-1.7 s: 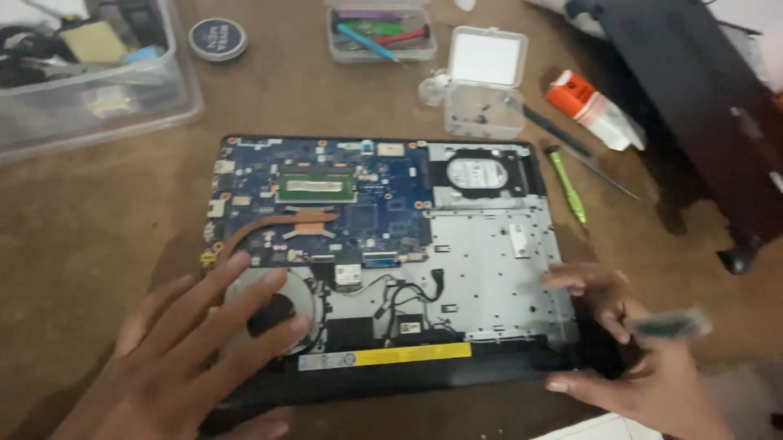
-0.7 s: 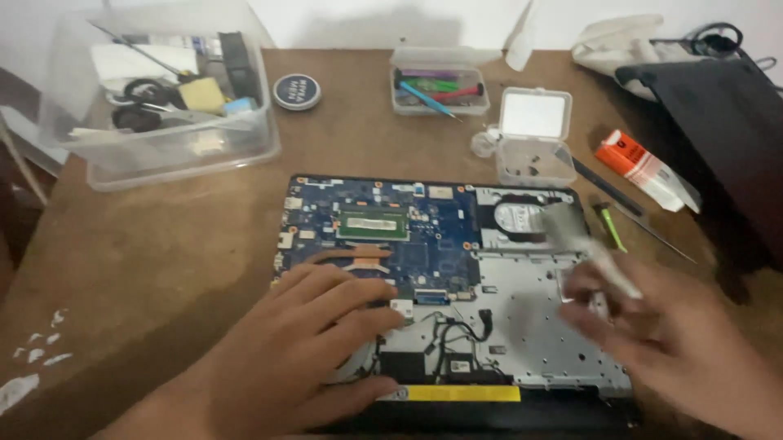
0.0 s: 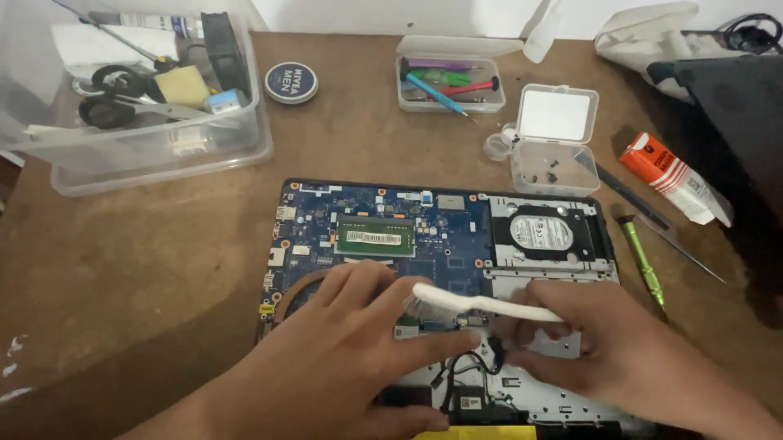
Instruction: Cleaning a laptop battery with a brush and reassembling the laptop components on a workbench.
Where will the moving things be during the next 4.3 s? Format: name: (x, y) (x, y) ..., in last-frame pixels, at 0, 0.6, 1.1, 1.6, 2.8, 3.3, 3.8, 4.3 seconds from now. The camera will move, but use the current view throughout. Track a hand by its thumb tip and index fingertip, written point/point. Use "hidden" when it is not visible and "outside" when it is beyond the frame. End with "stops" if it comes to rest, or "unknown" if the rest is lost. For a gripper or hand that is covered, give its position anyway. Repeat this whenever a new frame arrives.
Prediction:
white toothbrush: (502, 307) (561, 405) (555, 424) (558, 428) (534, 427) (522, 428) (509, 416) (515, 336)
black laptop cable with connector: (497, 350) (485, 342) (487, 342) (486, 354) (487, 352) (488, 347) (484, 335) (493, 322)
left hand: (446, 415)/(470, 339) (447, 412)/(462, 337) (435, 366)/(425, 349) (414, 372)/(445, 363) (409, 373)/(425, 360) (419, 392)/(455, 361) (432, 384)/(468, 350) (430, 393)/(437, 364)
right hand: (504, 358)/(510, 351) (511, 364)/(515, 362) (523, 388)/(508, 367) (520, 386)/(493, 367) outside/(535, 396) (516, 376)/(538, 376) (506, 366)/(532, 366) (520, 341)/(507, 309)

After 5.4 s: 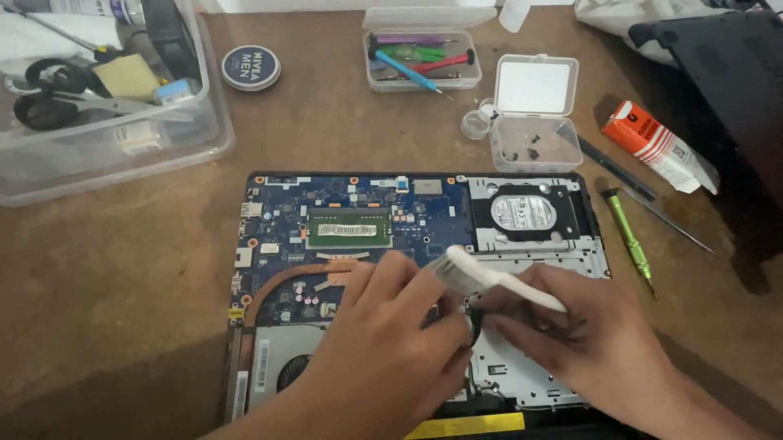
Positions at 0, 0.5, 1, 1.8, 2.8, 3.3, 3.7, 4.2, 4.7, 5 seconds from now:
white toothbrush: (514, 285) (512, 338) (516, 387) (520, 377) (528, 211) (535, 212) stops
black laptop cable with connector: (475, 321) (464, 324) (465, 331) (463, 340) (473, 340) (472, 331) (472, 329) (468, 326) stops
left hand: (470, 345)/(450, 338) (441, 347)/(441, 330) (464, 348)/(439, 346) (460, 365)/(447, 337) (465, 370)/(453, 346) (469, 352)/(446, 335) (456, 340)/(444, 325) (439, 325)/(423, 328) (450, 328)/(420, 337) (473, 352)/(436, 345)
right hand: (498, 322)/(494, 314) (487, 325)/(513, 330) (522, 363)/(502, 333) (491, 337)/(520, 342) (552, 251)/(571, 247) (503, 409)/(472, 350) (506, 378)/(490, 334) (503, 395)/(481, 340) (508, 391)/(477, 334) (504, 389)/(480, 332)

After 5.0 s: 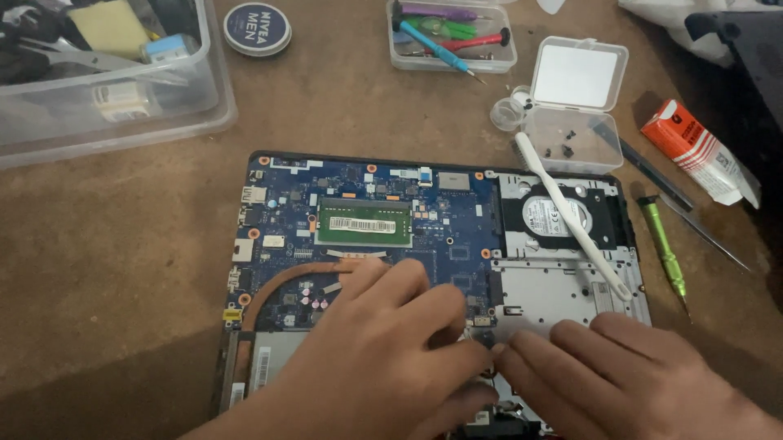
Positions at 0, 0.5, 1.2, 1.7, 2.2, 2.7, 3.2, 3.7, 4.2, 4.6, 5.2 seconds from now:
black laptop cable with connector: (488, 345) (492, 350) (486, 352) (482, 350) (490, 349) (489, 342) (484, 343) (477, 341) stops
left hand: (504, 382)/(460, 371) (482, 345)/(456, 382) (491, 369)/(444, 369) (479, 353)/(463, 345) (495, 370)/(455, 381) (494, 365)/(478, 362) (493, 355)/(471, 364) (512, 365)/(453, 394) (483, 370)/(447, 383) (481, 379)/(439, 385) (488, 362)/(459, 374)
right hand: (528, 419)/(504, 352) (527, 392)/(507, 369) (496, 364)/(489, 329) (489, 352)/(510, 352) (511, 368)/(496, 351) (541, 436)/(500, 340) (524, 383)/(498, 347) (516, 381)/(503, 349) (528, 418)/(492, 366) (500, 397)/(495, 356) (490, 368)/(493, 340)

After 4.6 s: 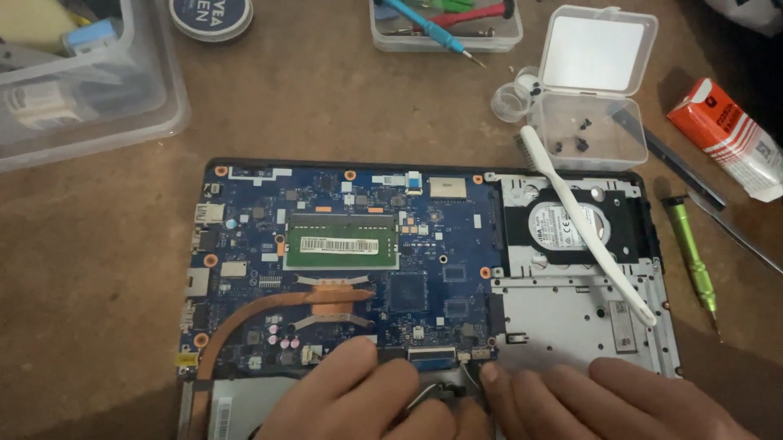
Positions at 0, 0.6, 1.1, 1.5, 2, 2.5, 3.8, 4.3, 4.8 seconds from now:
left hand: (483, 426)/(434, 430) (491, 413)/(457, 423) (495, 411)/(463, 416) (492, 413)/(462, 416) (463, 372)/(440, 391) (467, 373)/(451, 372) (440, 369)/(430, 389) (462, 352)/(432, 400) (461, 367)/(440, 385)
right hand: (504, 432)/(498, 387) (493, 406)/(497, 372) (533, 403)/(506, 360) (517, 383)/(502, 358) (516, 392)/(505, 358) (524, 418)/(492, 383) (522, 439)/(499, 378) outside/(500, 378) (516, 433)/(493, 378)

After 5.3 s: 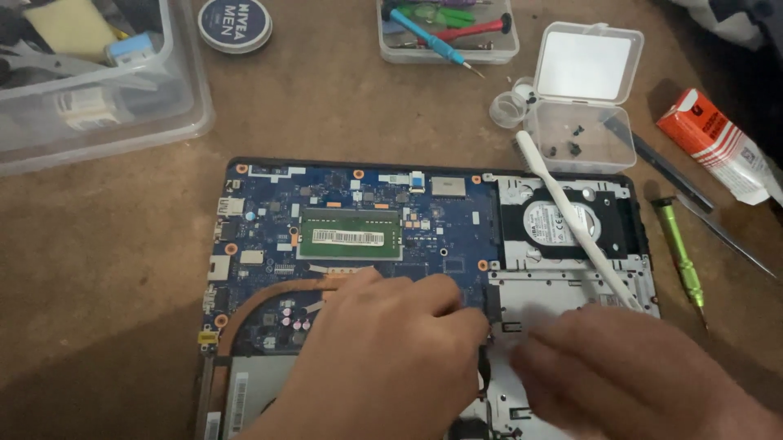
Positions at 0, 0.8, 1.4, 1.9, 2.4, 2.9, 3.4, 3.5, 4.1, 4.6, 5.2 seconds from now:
left hand: (444, 348)/(446, 361) (449, 344)/(449, 361) (477, 423)/(464, 417) (473, 416)/(443, 410) (428, 383)/(442, 372) (431, 393)/(447, 395) (446, 402)/(447, 394) (450, 390)/(432, 398) (454, 397)/(428, 397) (462, 416)/(450, 394) (470, 402)/(434, 399)
right hand: (532, 383)/(521, 362) (501, 367)/(491, 347) (518, 439)/(501, 391) (495, 387)/(490, 380) outside/(465, 385) (536, 412)/(503, 376) (477, 374)/(525, 384) (480, 373)/(535, 385) (517, 420)/(485, 395) outside/(475, 386) outside/(487, 400)

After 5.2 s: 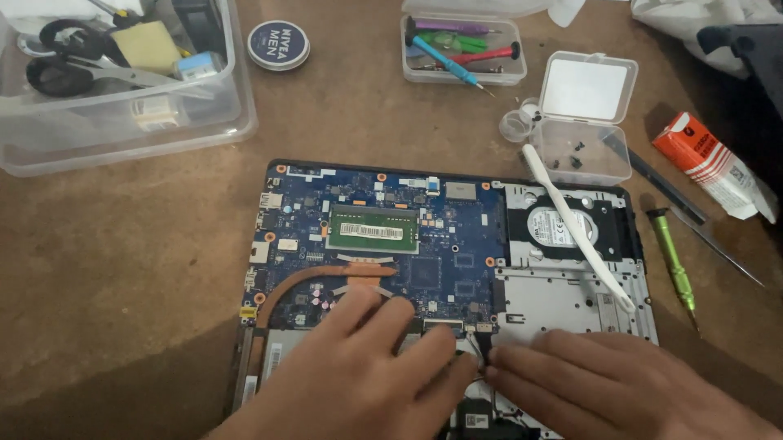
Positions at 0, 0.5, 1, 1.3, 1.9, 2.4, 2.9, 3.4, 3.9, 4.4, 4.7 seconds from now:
lime green screwdriver: (675, 263) (675, 263) (675, 263) (675, 263) (673, 277) (666, 278) outside (537, 384) (690, 305) (731, 219) (721, 214)
left hand: (478, 371)/(447, 371) (491, 388)/(451, 390) (490, 403)/(472, 388) (440, 381)/(447, 365) (311, 415)/(331, 380) outside/(393, 404) outside outside outside (334, 436)/(353, 350) (370, 426)/(363, 347)
right hand: outside/(492, 382) outside/(493, 381) (533, 439)/(489, 374) (659, 302)/(625, 273) (651, 262)/(663, 224) (651, 252)/(658, 219) (724, 250)/outside outside/(522, 428) (626, 395)/(624, 373) (651, 269)/(658, 277) (643, 259)/(640, 255)

